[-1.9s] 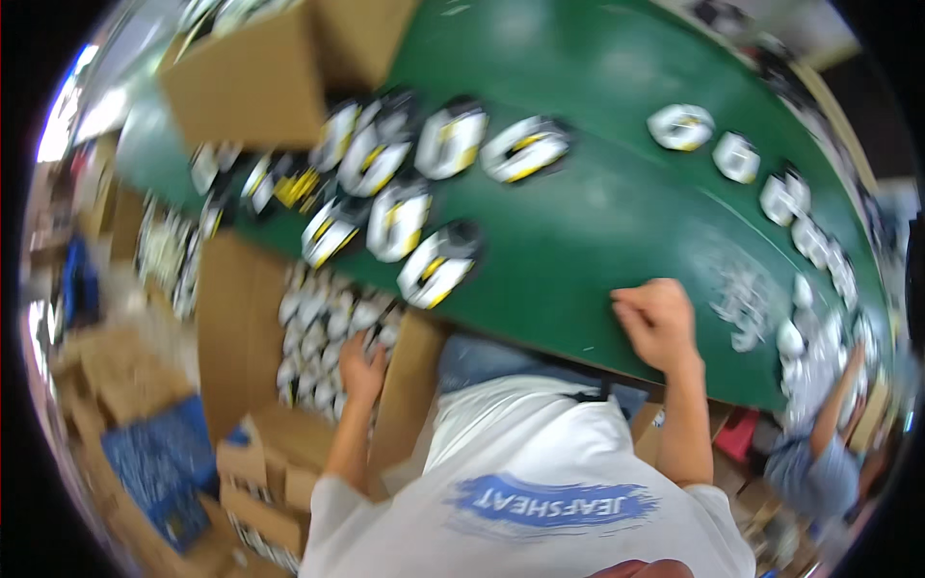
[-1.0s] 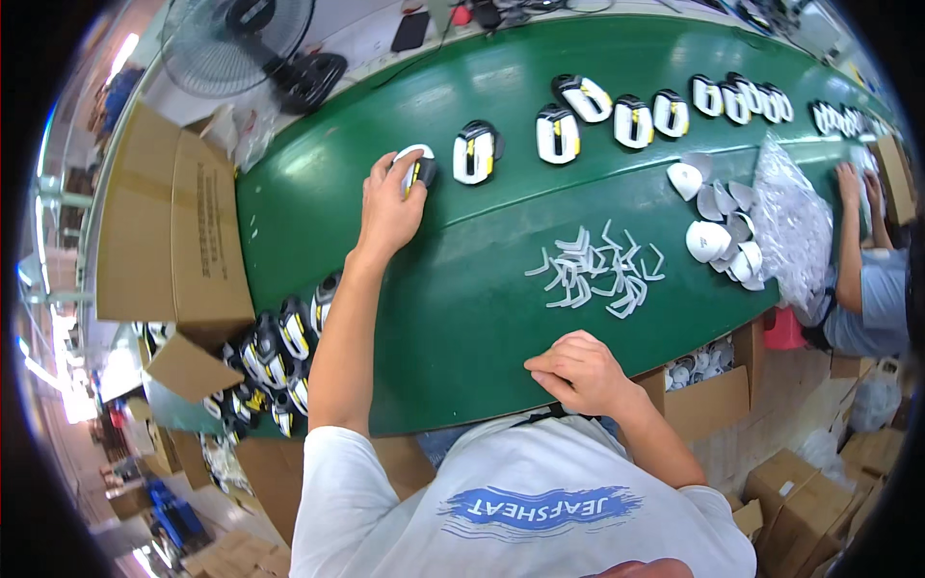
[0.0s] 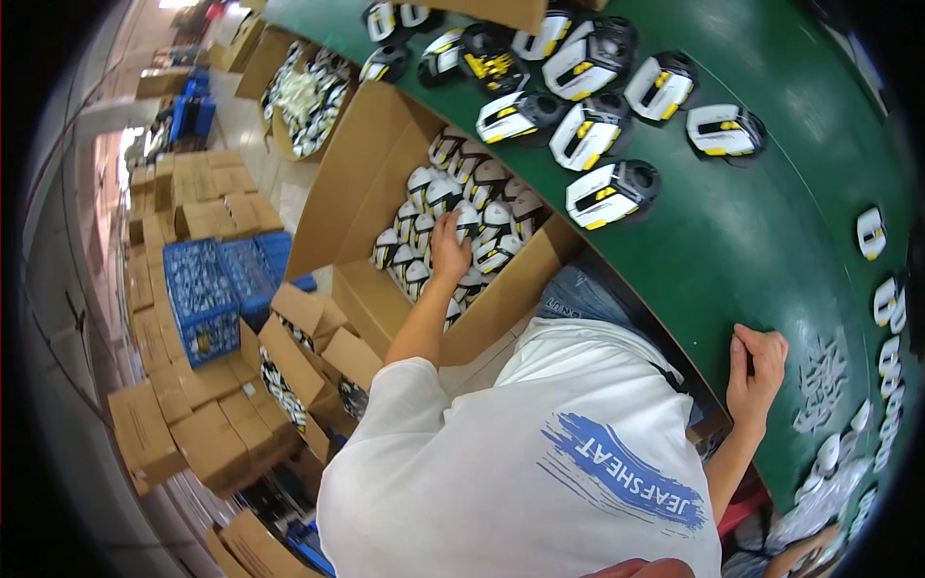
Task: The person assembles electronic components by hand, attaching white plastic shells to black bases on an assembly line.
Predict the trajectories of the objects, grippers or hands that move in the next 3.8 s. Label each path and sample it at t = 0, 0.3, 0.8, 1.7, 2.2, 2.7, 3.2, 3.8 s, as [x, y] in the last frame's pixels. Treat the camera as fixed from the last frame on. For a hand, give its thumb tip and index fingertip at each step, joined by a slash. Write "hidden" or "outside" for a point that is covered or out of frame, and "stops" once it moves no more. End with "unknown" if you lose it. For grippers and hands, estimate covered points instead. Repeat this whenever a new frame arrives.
white, black and yellow mouse body: [465, 218] [439, 200] hidden hidden hidden hidden hidden hidden
white, black and yellow mouse body: [726, 131] [726, 131] [726, 131] [765, 335] [764, 336] [797, 352] [797, 352] [776, 339]
curved white plastic shell: [828, 452] [828, 452] [828, 452] [828, 452] [834, 443] [782, 436] [787, 398] [779, 354]
left hand: [467, 240]/[457, 208] [446, 211]/[421, 187] [700, 129]/[725, 85] [734, 335]/[781, 309] [730, 336]/[778, 309] [747, 442]/[767, 437] [758, 377]/[804, 339] [741, 345]/[792, 318]
right hand: [739, 340]/[739, 330] [730, 348]/[734, 341] [749, 394]/[759, 388] [819, 453]/[838, 456] [825, 446]/[835, 447] [746, 464]/[775, 429] [766, 413]/[794, 375] [755, 362]/[789, 335]

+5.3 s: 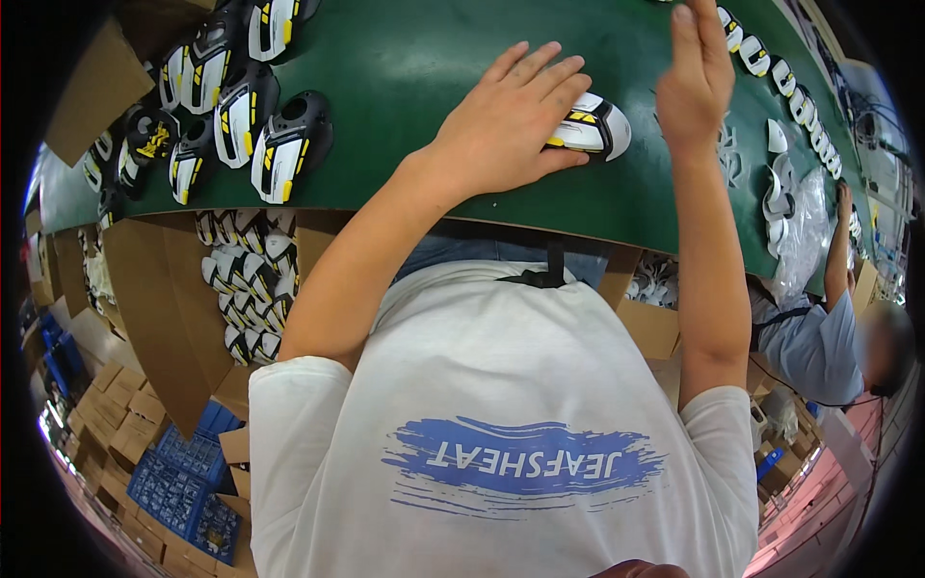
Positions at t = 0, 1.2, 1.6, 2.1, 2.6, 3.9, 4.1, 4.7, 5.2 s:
white, black and yellow mouse body: [580, 127] [236, 299] [291, 278] hidden hidden hidden hidden hidden hidden
white, black and yellow mouse body: outside outside outside outside outside [556, 113] [556, 113] [564, 119] [554, 109]
curved white plastic shell: [616, 131] [233, 281] [290, 262] hidden hidden hidden hidden hidden hidden
curved white plastic shell: hidden hidden hidden hidden [789, 188] [624, 165] [614, 182] [616, 123] [583, 114]
left hand: [577, 150]/[583, 75] [248, 307]/[219, 300] [304, 279]/[271, 278] [260, 67]/[231, 26] outside [639, 198]/[622, 188] [606, 220]/[594, 200] [536, 154]/[561, 79] [529, 144]/[563, 58]
right hand: [662, 9]/outside [515, 188]/[516, 175] [508, 179]/[501, 170] [537, 202]/[534, 190] [704, 201]/[710, 197] [641, 202]/[664, 158] [601, 237]/[617, 161] [603, 151]/[603, 93] [578, 146]/[572, 78]

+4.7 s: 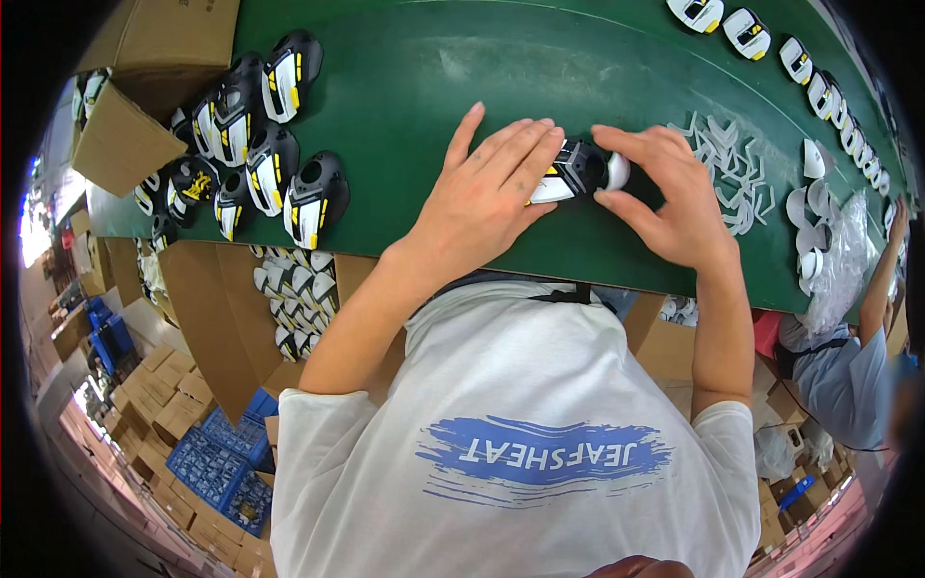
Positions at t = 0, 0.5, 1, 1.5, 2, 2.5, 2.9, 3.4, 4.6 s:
white, black and yellow mouse body: [561, 172] [551, 161] [547, 164] [545, 160] [549, 157] [546, 171] [548, 183] [560, 169] [553, 167]
curved white plastic shell: [617, 171] [588, 159] [586, 167] [591, 161] [594, 162] [601, 165] [595, 178] [609, 174] [617, 171]
left hand: [541, 202]/[557, 128] [536, 190]/[557, 106] [536, 182]/[563, 102] [546, 169]/[547, 102] [552, 176]/[552, 107] [542, 199]/[559, 141] [534, 184]/[559, 160] [548, 203]/[559, 130] [555, 197]/[567, 126]
right hand: [606, 198]/[602, 140] [583, 192]/[572, 123] [578, 194]/[586, 130] [589, 185]/[593, 113] [577, 8]/outside [575, 204]/[588, 134] [597, 205]/[575, 138] [623, 207]/[603, 135] [611, 200]/[604, 141]

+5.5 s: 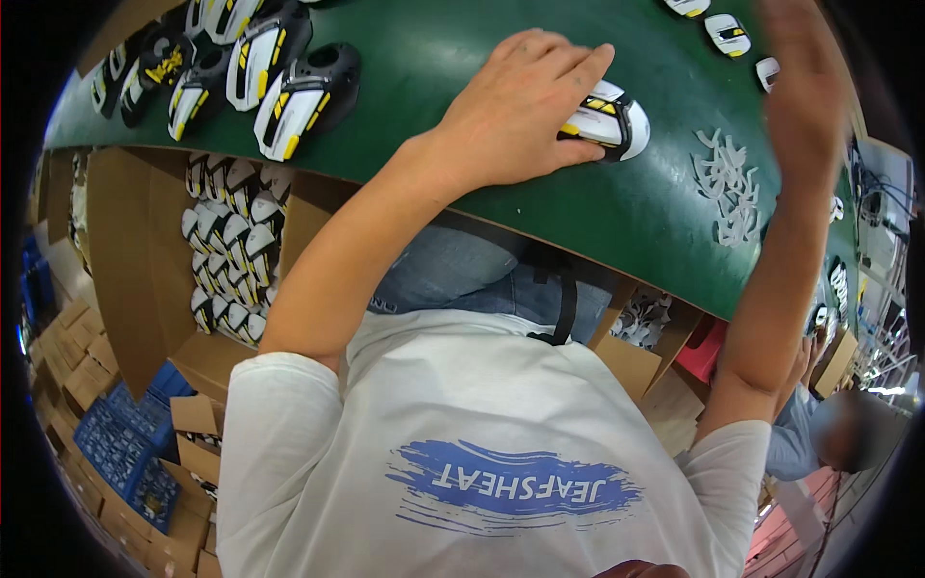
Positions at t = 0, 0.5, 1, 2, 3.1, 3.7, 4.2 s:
white, black and yellow mouse body: [594, 118] [605, 128] [591, 181] [565, 182] [215, 290] hidden hidden
curved white plastic shell: [634, 130] [645, 135] [647, 186] [625, 176] [209, 277] hidden hidden
left hand: [592, 149]/[610, 60] [576, 146]/[625, 90] [584, 212]/[614, 122] [563, 184]/[564, 151] [223, 287]/[198, 301] [153, 232]/[123, 234] outside
right hand: [771, 10]/outside [679, 34]/[665, 4] [662, 184]/[635, 132] [611, 210]/[618, 152] [606, 181]/[596, 148] [558, 200]/[556, 172] [628, 204]/[636, 183]

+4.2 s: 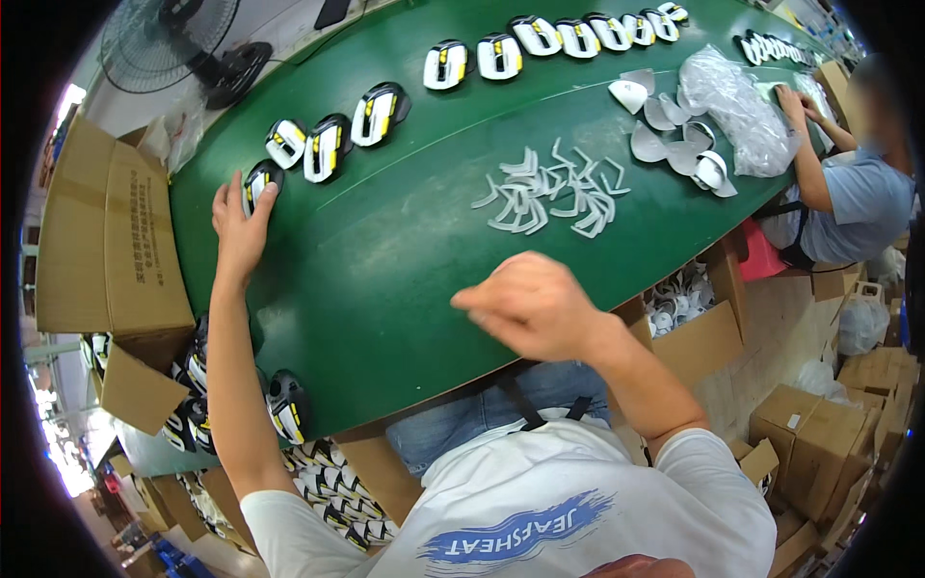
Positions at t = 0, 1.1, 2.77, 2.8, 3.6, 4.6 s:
white, black and yellow mouse body: [260, 185] [396, 319] [411, 322] [412, 322] [412, 318] [398, 319]
curved white plastic shell: [647, 143] [504, 331] [412, 310] [413, 310] [432, 306] [405, 302]
left hand: [268, 187]/[235, 175] [492, 390]/[468, 332] [424, 347]/[391, 290] [424, 347]/[392, 290] [424, 343]/[386, 283] [418, 334]/[372, 285]
right hand: [474, 323]/[456, 313] [546, 323]/[520, 303] [450, 318]/[405, 292] [450, 318]/[405, 293] [474, 305]/[410, 291] [411, 279]/[384, 265]

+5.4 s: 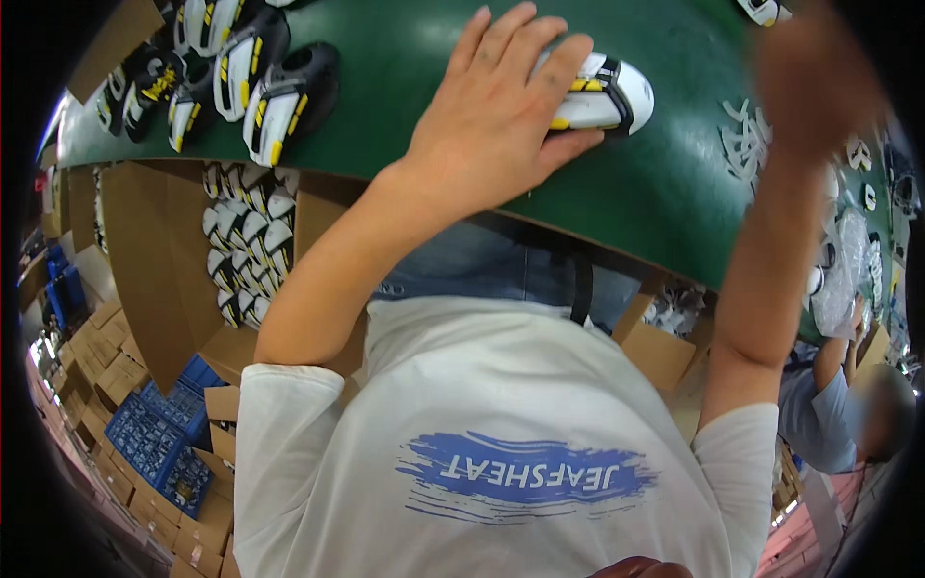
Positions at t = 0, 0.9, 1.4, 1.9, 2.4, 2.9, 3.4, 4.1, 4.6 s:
white, black and yellow mouse body: [590, 94] [592, 116] [587, 168] [592, 182] [439, 242] [256, 304] [222, 265] hidden hidden
curved white plastic shell: [636, 98] [637, 113] [652, 184] [661, 188] [489, 229] [251, 295] [217, 256] hidden hidden
left hand: [584, 132]/[588, 45] [576, 149]/[599, 65] [551, 141]/[611, 133] [600, 223]/[592, 107] [408, 281]/[404, 210] [252, 314]/[248, 317] [225, 278]/[197, 280] unknown

